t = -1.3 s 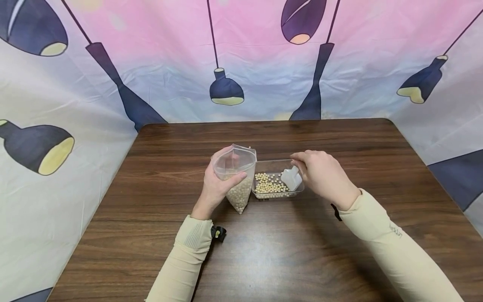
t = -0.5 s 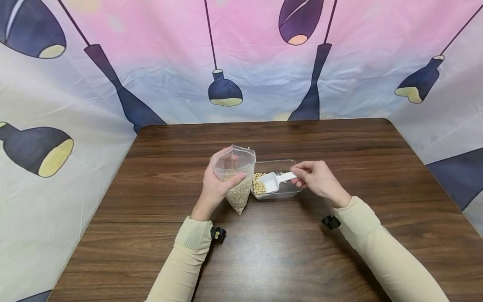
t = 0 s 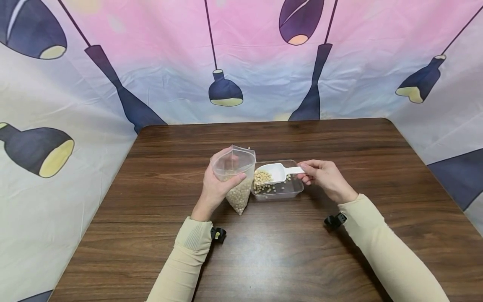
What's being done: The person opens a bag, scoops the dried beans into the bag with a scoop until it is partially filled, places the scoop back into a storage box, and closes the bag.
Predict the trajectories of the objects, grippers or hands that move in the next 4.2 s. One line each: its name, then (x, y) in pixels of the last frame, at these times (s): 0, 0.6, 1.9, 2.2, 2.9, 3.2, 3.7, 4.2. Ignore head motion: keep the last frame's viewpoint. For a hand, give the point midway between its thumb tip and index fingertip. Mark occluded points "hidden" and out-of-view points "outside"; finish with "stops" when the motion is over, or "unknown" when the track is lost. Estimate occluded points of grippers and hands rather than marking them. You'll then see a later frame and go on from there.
white plastic scoop: (276, 173) (284, 145) (262, 140) (287, 158) (273, 174) (271, 175) (276, 170) (283, 143)
right hand: (293, 166) (310, 142) (288, 140) (291, 144) (284, 160) (285, 165) (293, 163) (309, 139)

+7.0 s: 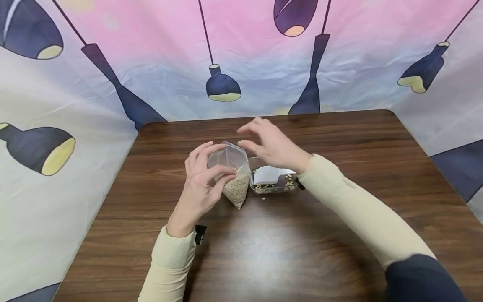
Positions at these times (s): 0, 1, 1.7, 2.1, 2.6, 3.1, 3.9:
clear zip bag of dried beans: (235, 176) (217, 176) (216, 184) (221, 179) (222, 174) (221, 180) (222, 178)
left hand: (229, 177) (185, 176) (182, 176) (187, 165) (198, 163) (205, 168) (196, 169)
right hand: (233, 140) (219, 163) (226, 173) (232, 164) (224, 161) (213, 167) (235, 163)

